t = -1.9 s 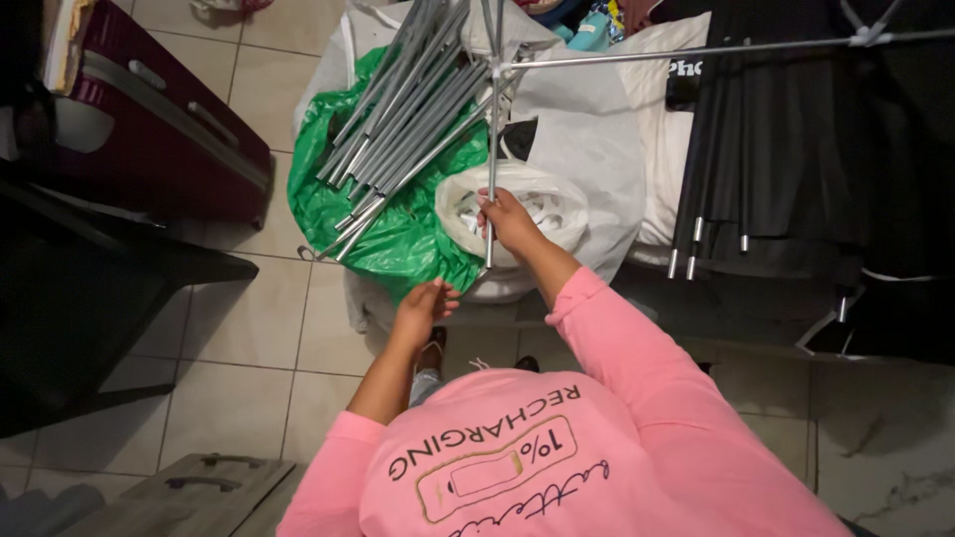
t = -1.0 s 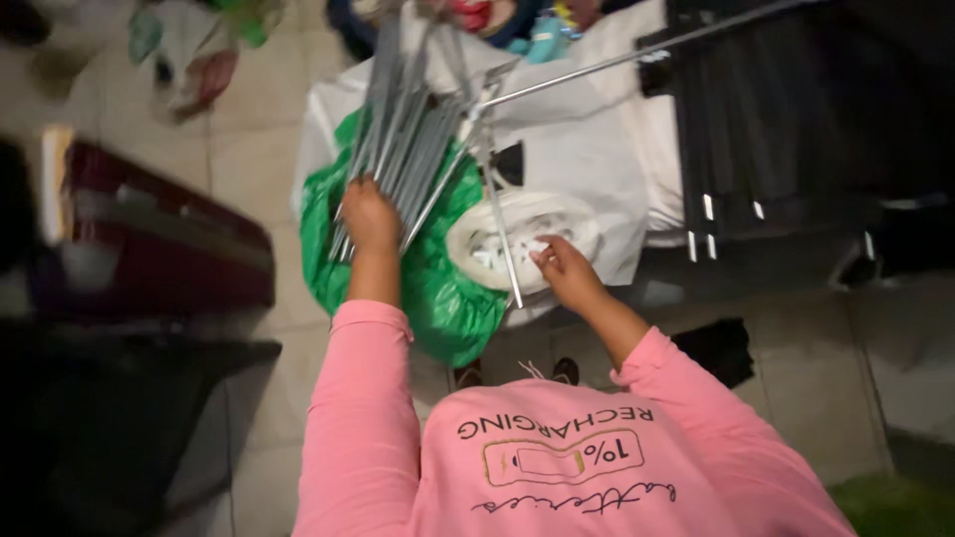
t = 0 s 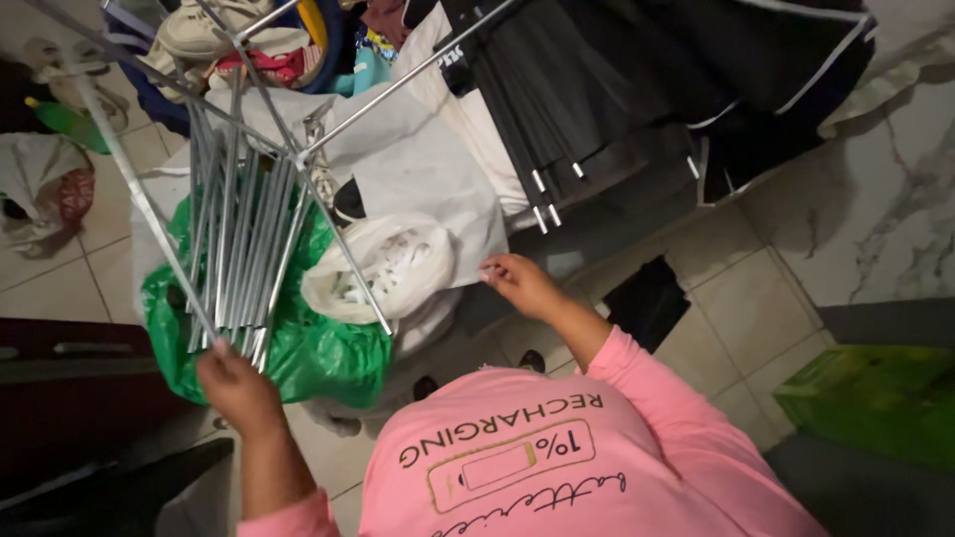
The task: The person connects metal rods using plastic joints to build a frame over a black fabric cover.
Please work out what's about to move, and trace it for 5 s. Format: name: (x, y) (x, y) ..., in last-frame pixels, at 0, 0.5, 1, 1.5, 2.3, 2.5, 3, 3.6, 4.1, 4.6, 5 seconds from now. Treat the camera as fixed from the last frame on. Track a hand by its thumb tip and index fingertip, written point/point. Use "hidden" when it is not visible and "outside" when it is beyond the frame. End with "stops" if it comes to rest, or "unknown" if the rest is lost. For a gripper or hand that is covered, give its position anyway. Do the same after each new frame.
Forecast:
long metal rod: (149, 209) (731, 244) (726, 187) (656, 131) (660, 81) (666, 83) (648, 83) (570, 112) (530, 136) (450, 152) (356, 194)
metal rod frame with plastic joints: (463, 37) (463, 37) (463, 37) (557, 5) (562, 10) (562, 3) outside (413, 23) stops
left hand: (226, 343)/(231, 360) (487, 314)/(470, 302) (534, 121)/(532, 115) (541, 21)/(555, 29) (546, 5)/(570, 4) (547, 1)/(571, 0) outside (568, 185)/(573, 171) (561, 211)/(558, 191) (479, 240)/(485, 233) (380, 273)/(392, 268)
right hand: (483, 279)/(482, 267) (608, 274)/(600, 238) (690, 189)/(676, 173) (635, 141)/(622, 142) (638, 119)/(646, 112) (650, 117)/(652, 116) (658, 110)/(660, 95) (548, 82)/(538, 46) (512, 126)/(500, 96) (476, 183)/(463, 169) (407, 210)/(396, 194)

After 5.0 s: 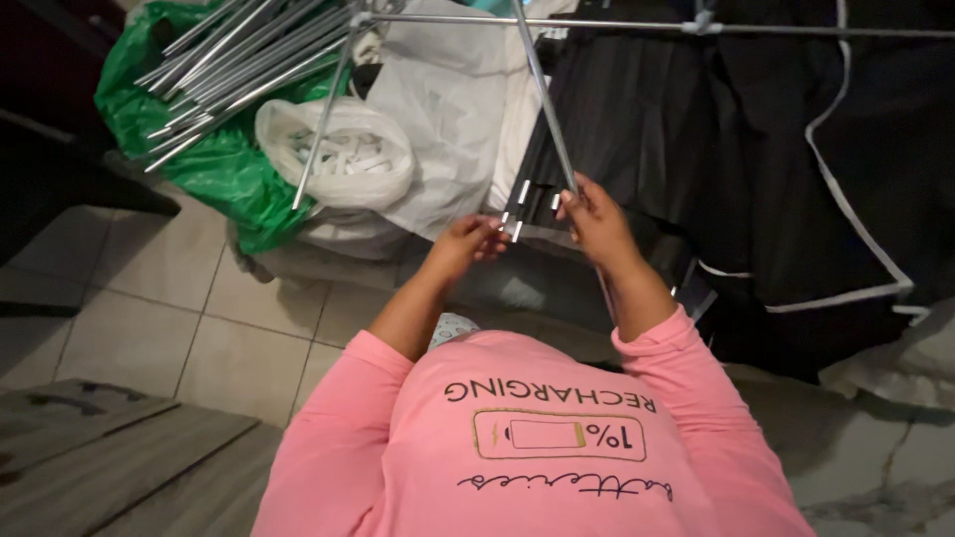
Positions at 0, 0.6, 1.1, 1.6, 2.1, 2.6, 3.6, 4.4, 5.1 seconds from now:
long metal rod: (564, 157) (342, 57) (310, 51) (309, 101) (275, 87) stops
left hand: (492, 223)/(500, 226) (306, 137)/(320, 138) (254, 133)/(265, 134) (251, 128)/(260, 127) (203, 75)/(199, 52) (197, 48)/(199, 47) (165, 81)/(168, 73) (162, 80)/(162, 81) (345, 166)/(363, 172)
right hand: (566, 198)/(564, 176) (372, 112)/(368, 68) (311, 111)/(304, 72) (282, 153)/(308, 115) (270, 162)/(286, 116) (283, 169)/(284, 138) (288, 150)/(293, 139) (298, 155)/(302, 145) (345, 116)/(357, 77)

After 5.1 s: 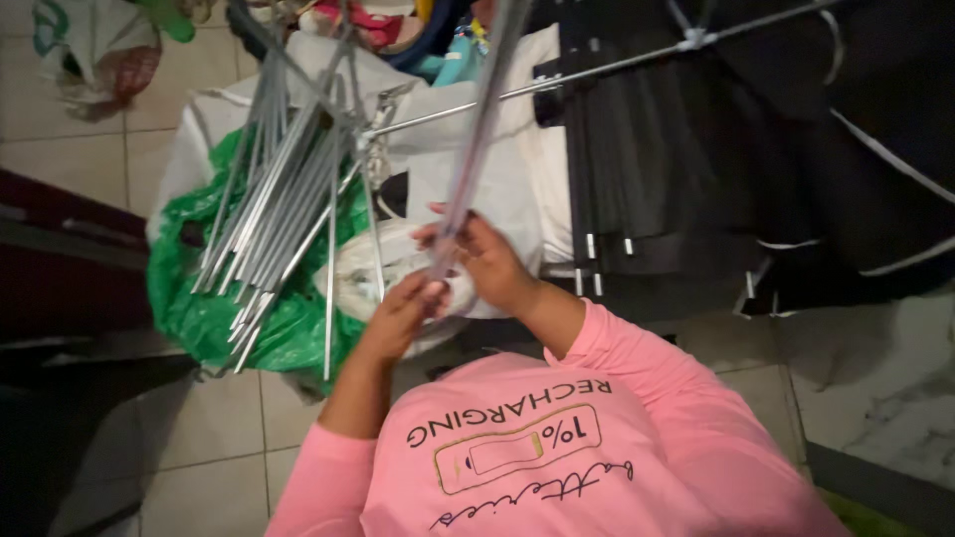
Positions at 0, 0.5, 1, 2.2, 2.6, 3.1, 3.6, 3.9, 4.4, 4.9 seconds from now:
short metal rod: (483, 134) (712, 158) (665, 187) (662, 201) (681, 204) (678, 202) (689, 211) (682, 212) stops
short metal rod: (473, 134) (715, 155) (572, 191) (500, 193) (513, 190) (512, 177) stops
metal rod frame with plastic joints: (695, 39) (695, 39) (695, 39) (695, 39) (695, 39) (643, 73) (637, 87) (635, 87) (637, 88) (644, 88)
left hand: (433, 288)/(446, 284) (658, 239)/(663, 228) (583, 200)/(586, 199) (502, 204)/(484, 184) (509, 189)/(484, 168) (634, 107)/(625, 69) (636, 95)/(630, 82) (634, 97)/(628, 85) (634, 99)/(628, 90) (642, 97)/(636, 88)
right hand: (442, 253)/(434, 212) (699, 207)/(697, 194) (674, 224)/(660, 210) (666, 217)/(663, 196) (684, 222)/(685, 197) (679, 225)/(683, 197) (690, 228)/(697, 202) (679, 227)/(688, 196) (680, 206)/(662, 208) (675, 212)/(684, 214)

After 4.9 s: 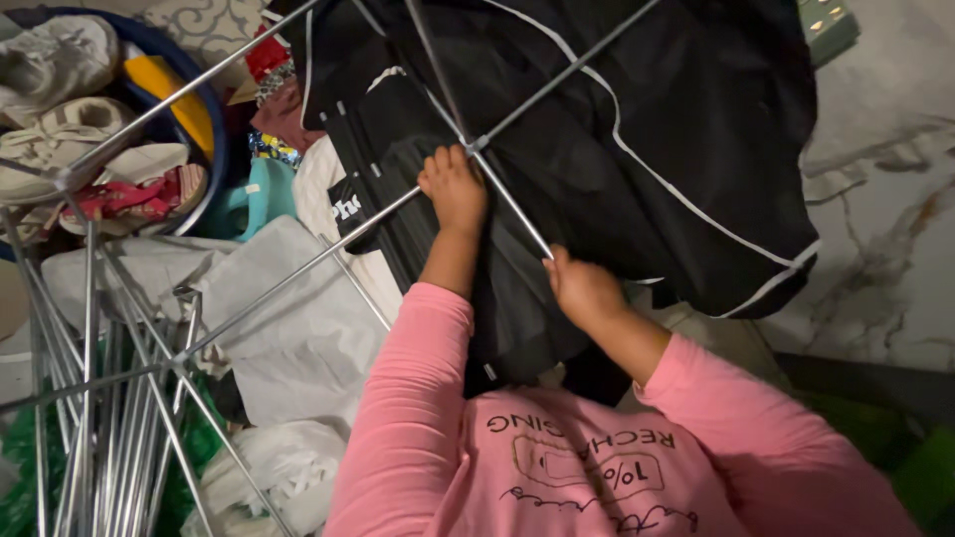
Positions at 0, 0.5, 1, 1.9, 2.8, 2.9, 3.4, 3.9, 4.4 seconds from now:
short metal rod: (552, 260) (566, 271) (571, 279) (594, 270) (567, 284) (569, 289) (545, 299) (595, 301) (563, 306)
metal rod frame with plastic joints: (473, 146) (497, 160) (503, 165) (504, 186) (508, 184) (511, 185) (509, 198) (522, 200) (525, 206)
left hand: (473, 160)/(464, 154) (493, 172)/(483, 170) (497, 180)/(486, 178) (496, 158)/(483, 149) (467, 116)/(452, 115) (466, 116)/(452, 117) (476, 123)/(466, 131) (484, 126)/(469, 142) (503, 126)/(496, 134)
right hand: (549, 263)/(559, 257) (528, 232)/(541, 246) (528, 233)/(536, 257) (632, 356)/(643, 355) (591, 376)/(585, 378) (592, 376)/(594, 380) (570, 380)/(569, 407) (564, 296)/(561, 299) (534, 294)/(539, 322)

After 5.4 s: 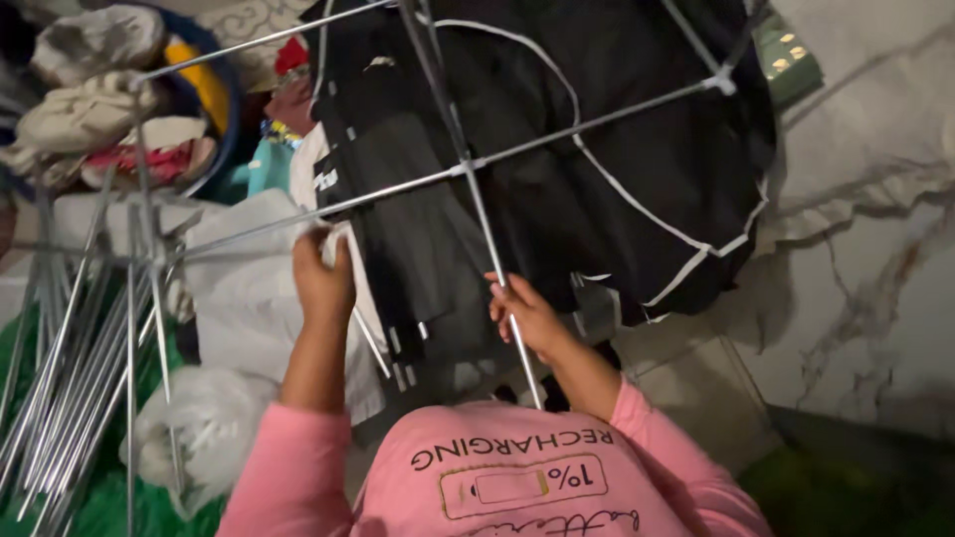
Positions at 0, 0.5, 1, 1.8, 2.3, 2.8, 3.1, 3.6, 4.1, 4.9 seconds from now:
short metal rod: (504, 291) (441, 309) stops
short metal rod: (358, 321) (358, 321) (358, 321) (436, 254) (603, 257) (626, 314) (654, 326) (691, 332) (722, 283) (723, 292)
metal rod frame with plastic joints: (466, 166) (396, 183) (396, 183) (396, 183) (396, 183) (396, 183) (396, 183) (396, 183) (420, 233) (423, 228)
left hand: (340, 239)/(326, 232) (272, 384)/(261, 381) (309, 349)/(320, 346) (448, 402)/(453, 397) (533, 426)/(521, 398) (646, 380)/(637, 359) (674, 331)/(657, 309) (701, 205)/(692, 182) (678, 157)/(681, 120) (674, 157)/(680, 127)
right hand: (500, 288)/(489, 281) (492, 278)/(481, 287) (512, 308)/(504, 314) (464, 420)/(473, 375) (614, 335)/(616, 329) (653, 340)/(654, 340) (697, 355)/(697, 359) (748, 381)/(732, 382) (747, 334)/(745, 307) (748, 316)/(721, 307)

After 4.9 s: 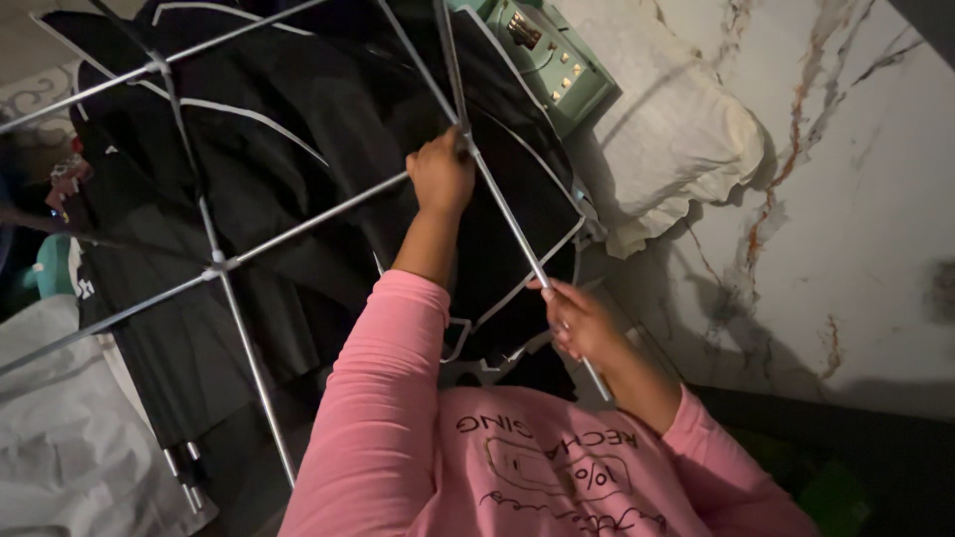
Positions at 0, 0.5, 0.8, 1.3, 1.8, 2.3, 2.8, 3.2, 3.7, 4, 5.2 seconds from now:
short metal rod: (539, 274) (544, 265) (543, 264) (538, 271) (551, 283) (544, 316) (493, 323) (483, 326) (502, 320) (501, 325) (525, 273)
metal rod frame with plastic joints: (219, 267) (221, 274) (221, 273) (220, 283) (229, 272) (223, 303) (174, 317) (168, 327) (197, 309) (193, 300) (238, 263)
left hand: (466, 154)/(461, 125) (467, 157)/(461, 128) (470, 160)/(466, 130) (469, 165)/(463, 133) (499, 206)/(481, 194) (507, 239)/(516, 243) (464, 265)/(476, 265) (457, 270)/(469, 269) (478, 250)/(489, 248) (480, 235)/(484, 236) (497, 189)/(509, 204)
right hand: (550, 293)/(533, 290) (543, 282)/(552, 269) (515, 233)/(534, 244) (519, 227)/(518, 256) (529, 225)/(525, 241) (552, 321)/(530, 319) (630, 394)/(609, 388) (652, 411)/(631, 405) (540, 238)/(527, 246) (502, 157)/(492, 169) (434, 88)/(451, 111)

